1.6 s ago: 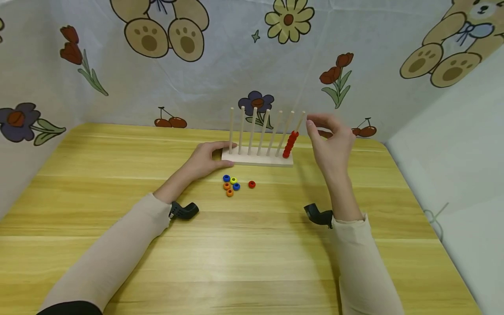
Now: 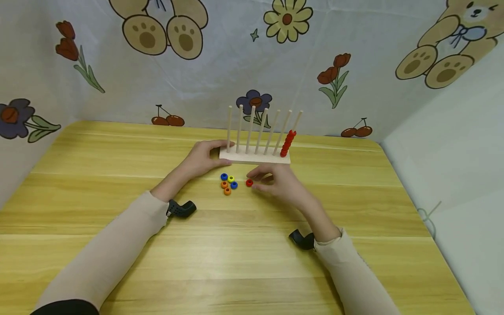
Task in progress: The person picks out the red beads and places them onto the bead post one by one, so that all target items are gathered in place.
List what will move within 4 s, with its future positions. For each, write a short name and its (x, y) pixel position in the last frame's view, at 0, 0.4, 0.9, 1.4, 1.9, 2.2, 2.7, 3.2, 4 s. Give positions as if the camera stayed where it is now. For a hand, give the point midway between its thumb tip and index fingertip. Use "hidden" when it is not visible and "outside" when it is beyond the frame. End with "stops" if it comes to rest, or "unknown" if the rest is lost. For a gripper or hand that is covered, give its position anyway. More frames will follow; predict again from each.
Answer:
red bead: (249, 183) (248, 186) (249, 186) (257, 174) (264, 163) (269, 156) (294, 127) (301, 107) (303, 108)
right hand: (253, 183) (250, 189) (251, 187) (258, 174) (265, 163) (272, 156) (297, 124) (305, 104) (305, 108)

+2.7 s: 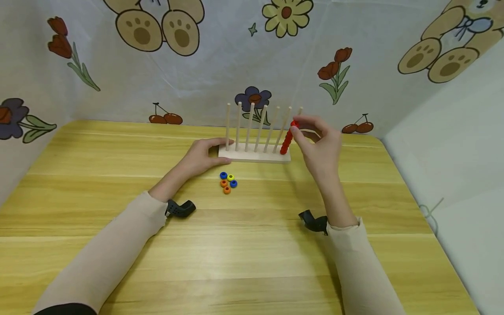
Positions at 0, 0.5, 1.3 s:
red bead: (294, 124) (301, 104) (303, 105)
right hand: (297, 122) (305, 101) (306, 105)

